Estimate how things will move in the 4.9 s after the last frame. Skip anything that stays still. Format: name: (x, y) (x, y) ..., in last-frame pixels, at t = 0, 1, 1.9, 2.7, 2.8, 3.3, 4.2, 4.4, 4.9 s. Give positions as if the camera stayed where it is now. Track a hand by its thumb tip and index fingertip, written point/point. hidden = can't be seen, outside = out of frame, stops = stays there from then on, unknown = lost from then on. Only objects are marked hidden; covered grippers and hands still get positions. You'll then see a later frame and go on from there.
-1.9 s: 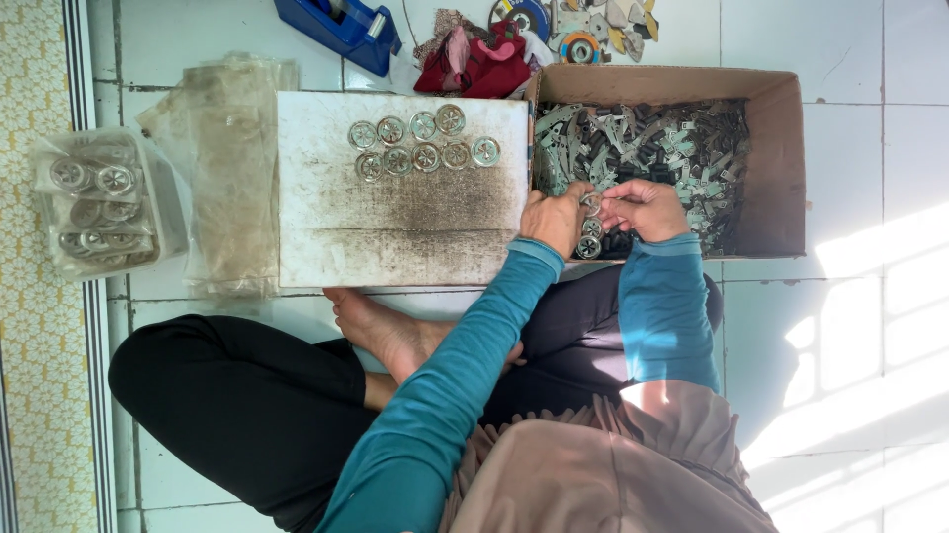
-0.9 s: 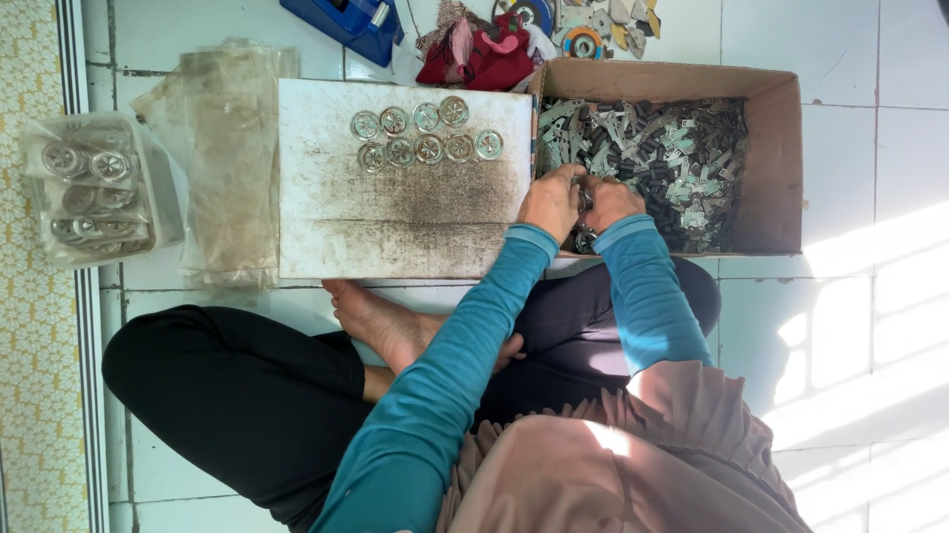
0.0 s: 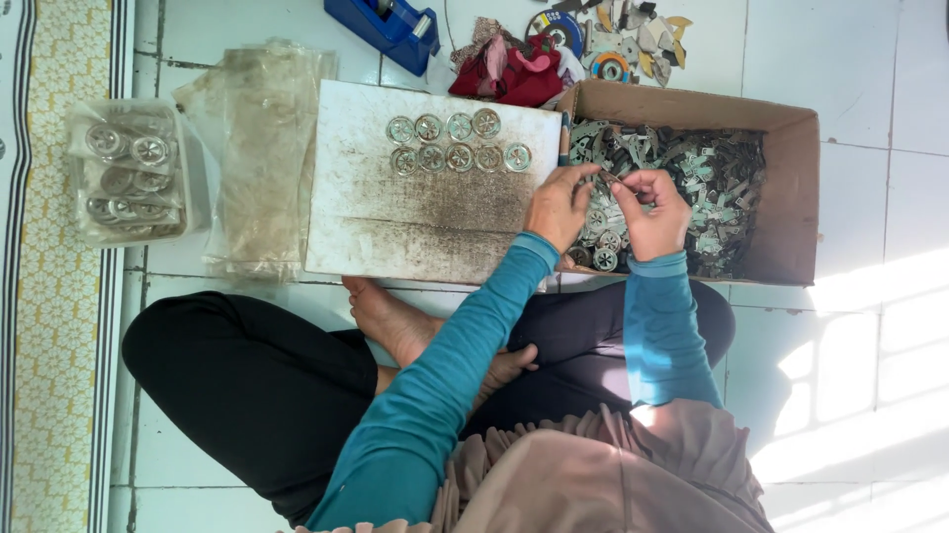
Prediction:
clear plastic bag: hidden hidden hidden hidden hidden (279, 181) (229, 231) (270, 229) (347, 264)
round silver metal emblem: (607, 178) (513, 142) stops
left hand: (589, 186)/(599, 167) (502, 169)/(492, 133) (505, 168)/(495, 135) (279, 192)/(273, 172) (270, 197)/(268, 178) (257, 206)/(254, 188) (195, 234)/(200, 190) (203, 254)/(206, 211) (330, 233)/(281, 192)
right hand: (612, 183)/(624, 180) (513, 159)/(521, 149) (517, 182)/(522, 170) (298, 191)/(294, 184) (285, 190)/(283, 181) (307, 185)/(301, 177) (290, 121)/(296, 89) (325, 166)/(325, 166) (350, 245)/(354, 237)

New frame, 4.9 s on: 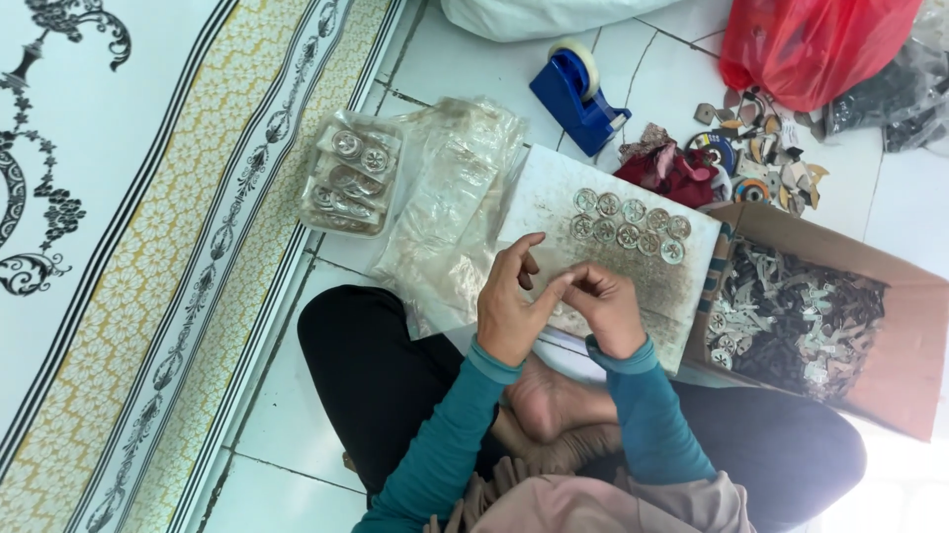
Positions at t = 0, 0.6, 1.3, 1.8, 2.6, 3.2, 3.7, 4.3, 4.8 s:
clear plastic bag: (556, 303) (560, 299) (525, 289) (522, 282) (530, 279) (600, 269) (575, 266) (630, 275) (608, 262)
round silver metal emblem: (586, 200) (586, 200) (578, 206) (577, 226) hidden hidden hidden hidden hidden
round silver metal emblem: (603, 231) (603, 231) (603, 231) (603, 231) (603, 231) (618, 244) (607, 242) (629, 239) (661, 235)
left hand: (564, 275)/(538, 233) (524, 293)/(540, 267) (537, 262)/(536, 256) (542, 236)/(542, 230) (537, 233)/(532, 239) (584, 244)/(584, 272) (557, 242)/(570, 235) (599, 256)/(631, 244) (588, 221)/(619, 214)
right hand: (549, 286)/(554, 280) (581, 250)/(589, 229) (574, 220)/(574, 199) (575, 236)/(580, 213) (546, 290)/(555, 247) (635, 242)/(633, 222) (614, 253)/(620, 238) (597, 236)/(603, 227) (677, 251)/(699, 224)

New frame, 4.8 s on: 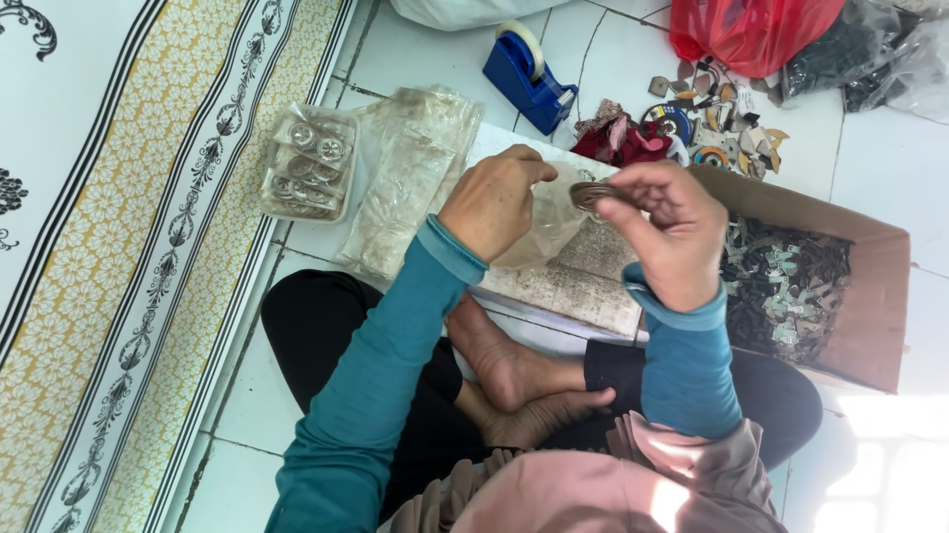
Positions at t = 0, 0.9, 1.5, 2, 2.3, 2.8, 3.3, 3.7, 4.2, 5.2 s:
clear plastic bag: (546, 222) (525, 209) (545, 216) (542, 215) (533, 214) (526, 207) (527, 201) (570, 196) (547, 189) (498, 202)
round silver metal emblem: (631, 194) (631, 194) (631, 194) (631, 194) (631, 194) (631, 194) (631, 194) (628, 196) (605, 194) hidden
round silver metal emblem: (581, 206) (581, 206) (578, 208) (582, 192) (559, 190) hidden hidden hidden hidden hidden
round silver metal emblem: hidden (600, 213) (581, 210) (583, 191) (566, 188) hidden hidden hidden hidden hidden
left hand: (522, 182)/(553, 175) (513, 184)/(535, 172) (521, 195)/(550, 174) (525, 191)/(555, 174) (517, 179)/(544, 163) (501, 166)/(534, 137) (503, 167)/(529, 139) (539, 167)/(569, 135) (516, 155)/(547, 140) (484, 152)/(512, 133)
right hand: (597, 201)/(615, 173) (596, 225)/(598, 198) (575, 212)/(589, 199) (575, 198)/(592, 181) (559, 190)/(580, 160) (544, 212)/(540, 172) (626, 164)/(626, 145) (622, 207)/(637, 187) (599, 201)/(611, 186) (580, 144)/(578, 130)

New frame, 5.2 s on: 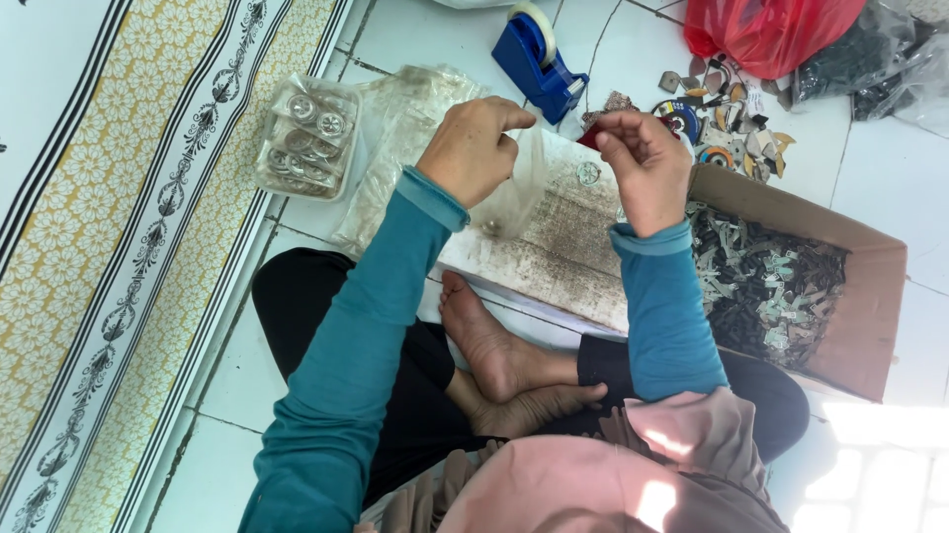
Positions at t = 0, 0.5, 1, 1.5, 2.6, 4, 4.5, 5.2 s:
clear plastic bag: (513, 190) (517, 184) (564, 173) (596, 195) (505, 195) (547, 192) (540, 218) (556, 198)
left hand: (503, 137)/(532, 118) (501, 140)/(530, 109) (531, 150)/(562, 115) (556, 164)/(598, 131) (521, 120)/(533, 97) (488, 235)/(486, 209) (501, 250)/(513, 237) (509, 267)/(516, 259)
right hand: (601, 134)/(600, 120) (582, 185)/(600, 166) (623, 214)/(631, 189) (628, 227)/(642, 209) (510, 180)/(508, 171) (575, 139)/(583, 131) (544, 194)/(546, 182) (571, 133)/(585, 127)

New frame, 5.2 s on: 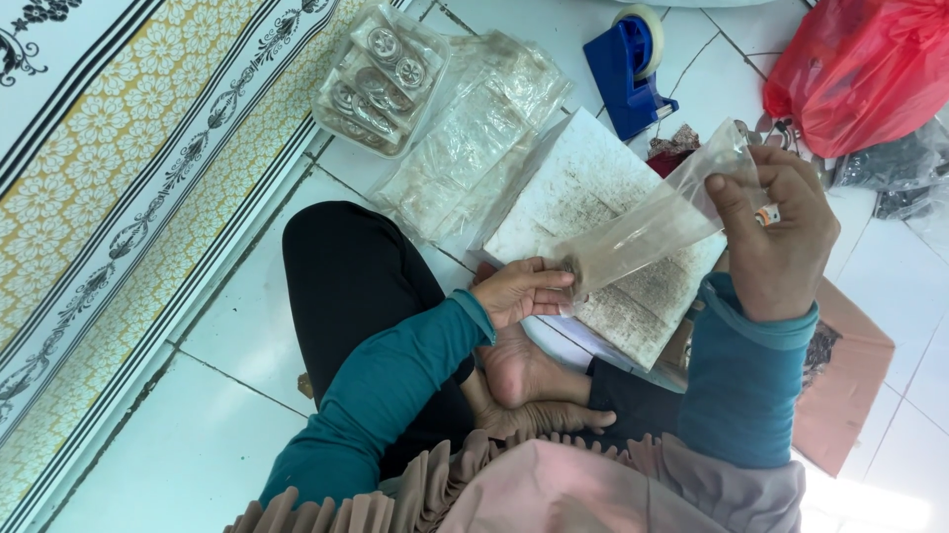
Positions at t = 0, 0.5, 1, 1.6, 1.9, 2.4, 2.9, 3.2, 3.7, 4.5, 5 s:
clear plastic bag: (652, 230) (652, 236) (663, 244) (664, 257) (655, 261) (652, 268) (662, 266) (635, 252) (600, 262) (585, 258) (579, 255)
left hand: (569, 281)/(569, 271) (574, 288)/(580, 283) (560, 260)/(581, 267) (559, 278)/(570, 268) (555, 257)/(567, 257) (548, 280)/(570, 240) (570, 240)/(571, 235) (599, 202)/(581, 179) (606, 158)/(624, 156) (568, 197)/(580, 174) (575, 207)/(588, 182)
right hand: (715, 175)/(730, 172) (708, 191)/(728, 188) (751, 208)/(762, 208) (763, 226)/(779, 227) (767, 242)/(767, 245) (738, 269)/(751, 249) (782, 287)/(786, 284) (724, 322)/(728, 313) (587, 367)/(584, 346) (631, 260)/(639, 237) (600, 212)/(624, 183)

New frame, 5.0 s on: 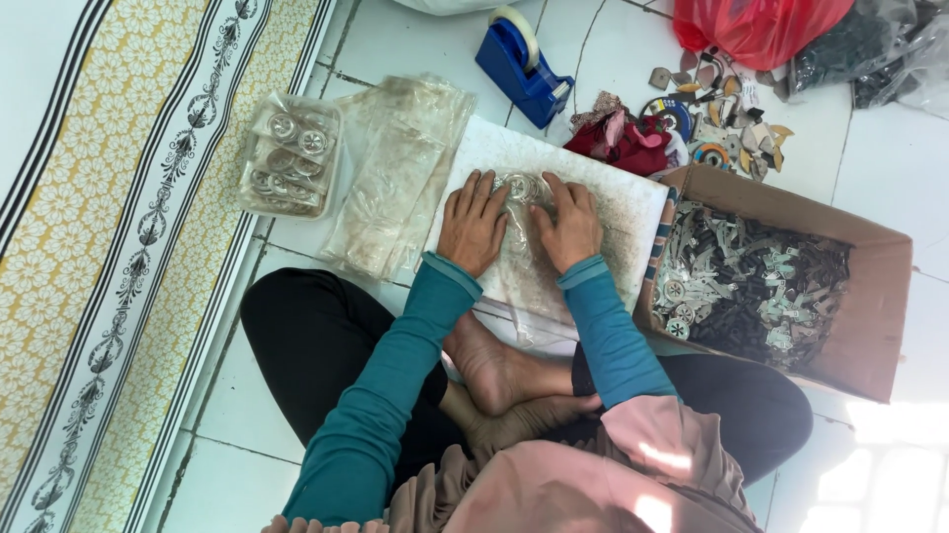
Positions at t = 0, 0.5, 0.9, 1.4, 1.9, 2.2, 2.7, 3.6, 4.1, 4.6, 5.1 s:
left hand: (507, 212)/(508, 186) (496, 208)/(508, 183) (529, 230)/(535, 201) (528, 228)/(521, 211) (526, 227)/(522, 211) (525, 226)/(526, 203) (531, 231)/(532, 192) (482, 304)/(514, 283) (503, 313)/(522, 299) stops
right hand: (534, 208)/(546, 175) (545, 211)/(555, 171) (545, 186)/(553, 164) (560, 204)/(552, 205) (555, 220)/(541, 212) (566, 211)/(550, 193) (538, 226)/(539, 191) (549, 317)/(548, 279) (551, 319)/(533, 295) (513, 336)/(496, 319) (502, 337)/(497, 339)

